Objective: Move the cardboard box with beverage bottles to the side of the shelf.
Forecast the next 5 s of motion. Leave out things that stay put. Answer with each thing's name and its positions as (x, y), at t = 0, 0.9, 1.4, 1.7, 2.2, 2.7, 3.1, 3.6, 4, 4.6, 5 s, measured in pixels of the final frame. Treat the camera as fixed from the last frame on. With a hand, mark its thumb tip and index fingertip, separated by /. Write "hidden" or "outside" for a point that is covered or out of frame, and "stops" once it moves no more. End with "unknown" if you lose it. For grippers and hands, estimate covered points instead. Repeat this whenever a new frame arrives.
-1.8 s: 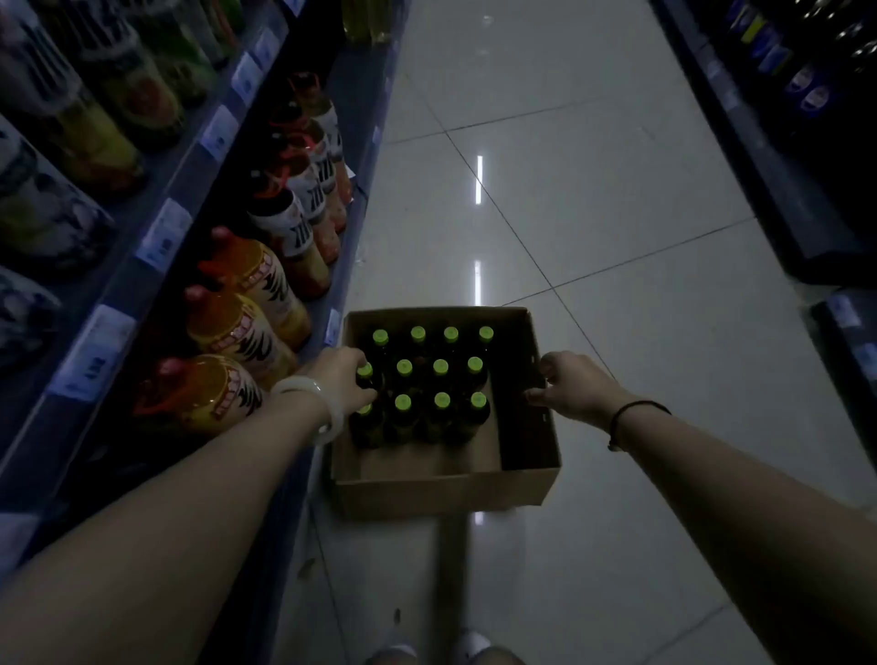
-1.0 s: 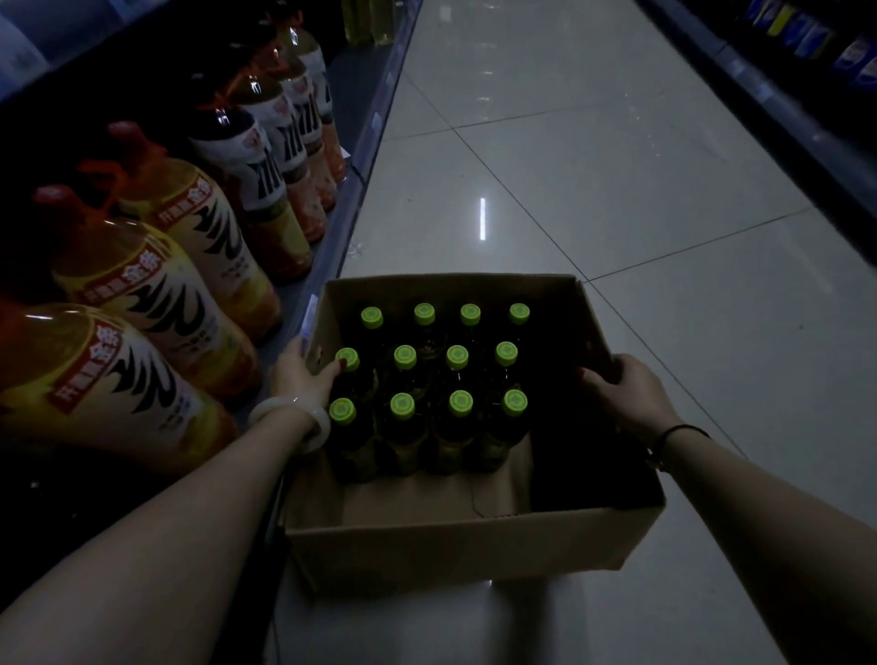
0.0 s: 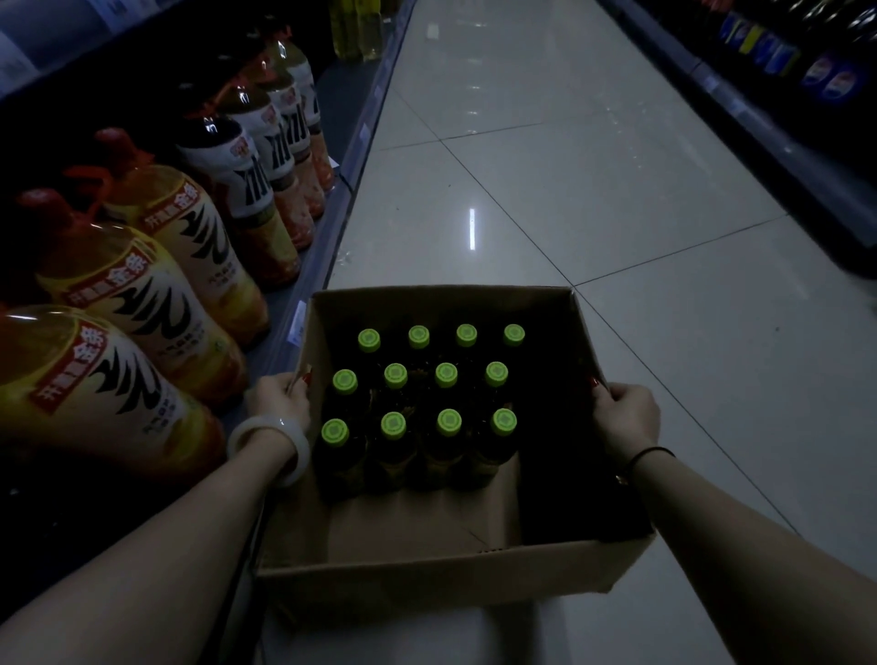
open cardboard box: (452, 450) (558, 645) hidden hidden outside outside outside outside outside outside (455, 37)
left hand: (298, 376)/(313, 390) (226, 427)/(241, 461) unknown
right hand: (596, 384)/(587, 408) outside unknown

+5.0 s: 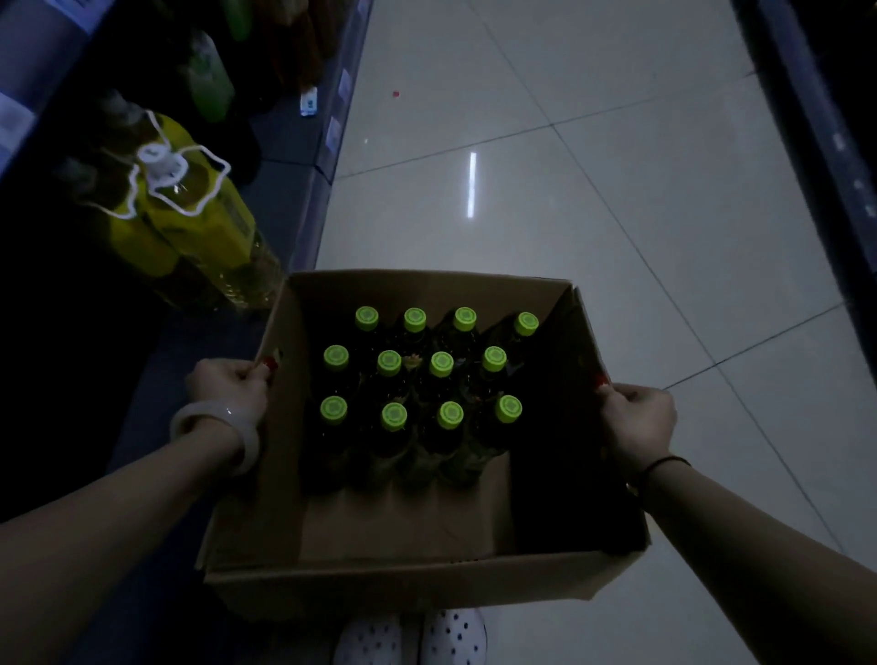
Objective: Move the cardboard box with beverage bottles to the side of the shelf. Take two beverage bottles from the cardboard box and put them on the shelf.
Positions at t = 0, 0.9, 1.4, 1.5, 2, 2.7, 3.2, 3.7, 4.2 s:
open cardboard box: (428, 441) (431, 406) (431, 412) stops
green-capped green tea bottle: (436, 448) (436, 448) (436, 448) (436, 448) (436, 448) (436, 448) (428, 420) (428, 411) (416, 79)
green-capped green tea bottle: (485, 444) (485, 444) (485, 444) (485, 444) (485, 444) (485, 444) (467, 421) (488, 413) (612, 92)
left hand: (263, 361)/(269, 369) (303, 346)/(313, 361) (305, 368)/(309, 370) (308, 373)/(305, 374) (405, 395)/(389, 355) (433, 433)/(426, 391) (431, 443)/(428, 398) (432, 423)/(426, 381) outside/(422, 44)
right hand: (600, 383)/(590, 392) (561, 372)/(551, 388) (555, 388)/(549, 391) (552, 394)/(549, 397) (487, 419)/(493, 386) (463, 433)/(467, 393) (462, 437)/(466, 397) (484, 425)/(490, 382) (621, 94)/outside

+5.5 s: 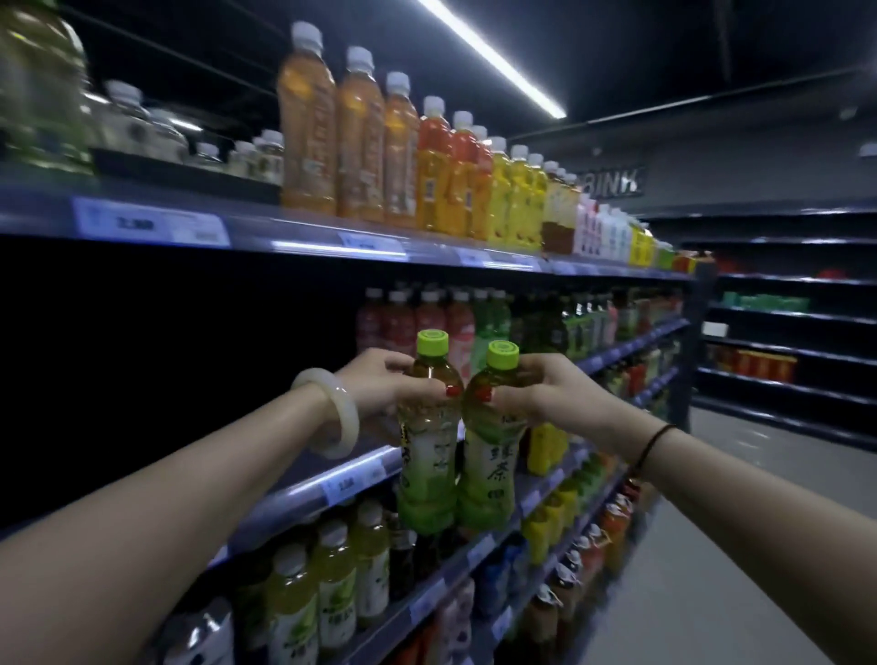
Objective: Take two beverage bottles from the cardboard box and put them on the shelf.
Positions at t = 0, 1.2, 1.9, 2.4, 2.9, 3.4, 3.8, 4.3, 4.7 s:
green-capped green tea bottle: (429, 439) outside outside outside outside hidden hidden hidden hidden
green-capped green tea bottle: (492, 443) outside outside outside outside hidden hidden hidden hidden
left hand: (447, 392)/(441, 391) outside outside outside (253, 552)/(234, 528) outside/(442, 642) outside outside outside
right hand: (488, 399)/(482, 389) outside outside outside/(13, 507) (304, 540)/(332, 523) outside outside outside outside

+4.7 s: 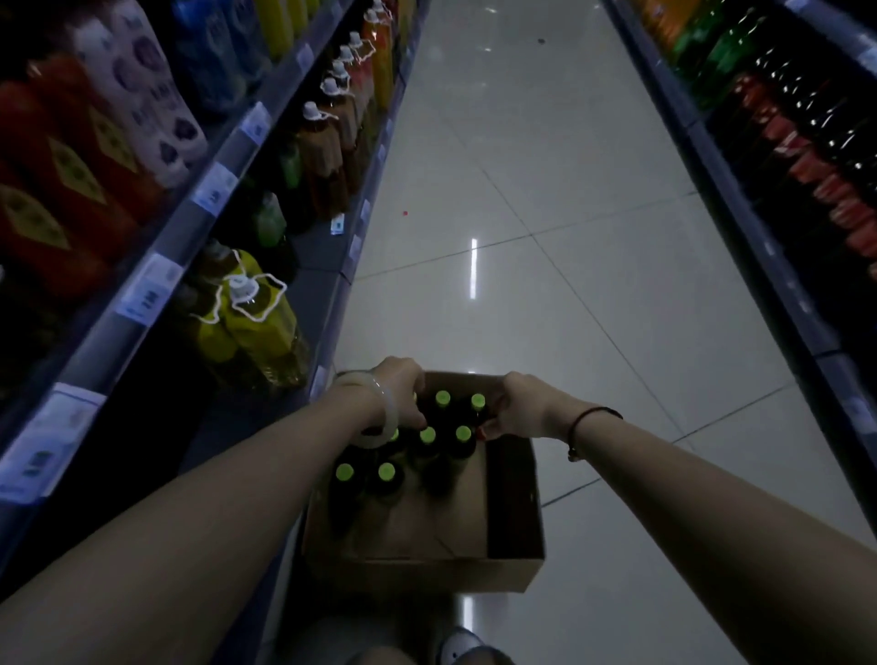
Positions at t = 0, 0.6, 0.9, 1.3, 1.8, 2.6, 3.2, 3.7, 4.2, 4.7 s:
green-capped green tea bottle: (426, 451) (426, 451) (426, 451) (426, 451) (427, 451) (428, 402) hidden hidden hidden hidden
green-capped green tea bottle: (459, 448) (459, 448) (459, 448) (457, 451) (458, 452) (478, 408) hidden hidden hidden hidden
left hand: (428, 420)/(421, 389) (422, 449)/(417, 429) (426, 447)/(421, 432) (429, 457)/(423, 424) (430, 456)/(430, 429) (443, 398)/(433, 367) unknown
right hand: (479, 435)/(481, 413) (463, 455)/(472, 439) (460, 454)/(468, 439) (455, 455)/(462, 426) (457, 457)/(464, 429) (474, 403)/(475, 377) unknown

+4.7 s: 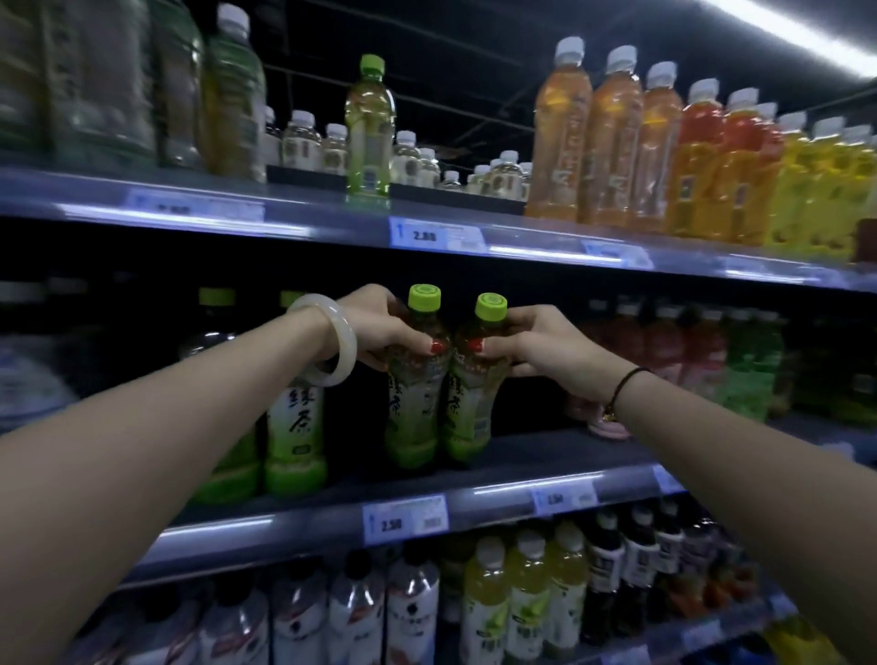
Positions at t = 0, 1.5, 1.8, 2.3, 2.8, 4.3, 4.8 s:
green-capped green tea bottle: (417, 381) (395, 393) (391, 382) stops
green-capped green tea bottle: (476, 381) (451, 392) stops
left hand: (436, 347)/(424, 337) (400, 445)/(365, 430) (477, 446)/(453, 435) (693, 642)/(669, 600) outside outside outside
right hand: (475, 350)/(471, 332) (450, 419)/(471, 411) (542, 467)/(558, 461) outside outside outside outside

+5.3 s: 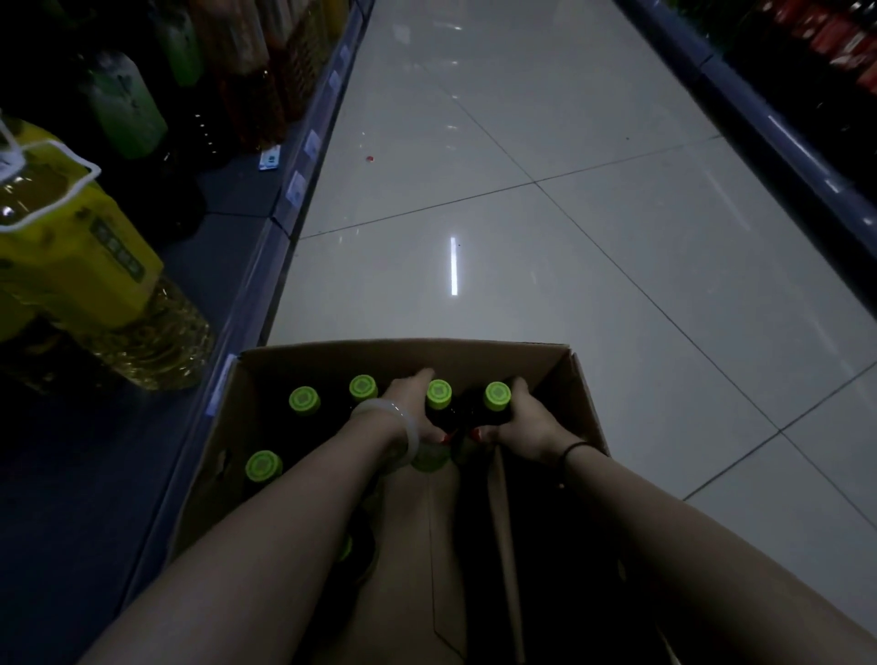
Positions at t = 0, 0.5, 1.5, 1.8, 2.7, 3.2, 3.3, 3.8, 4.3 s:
green-capped green tea bottle: (482, 429) (508, 441) hidden hidden hidden hidden hidden hidden hidden
left hand: (443, 436)/(430, 369) (454, 438)/(438, 393) unknown
right hand: (479, 431)/(501, 388) (502, 444)/(507, 400) unknown

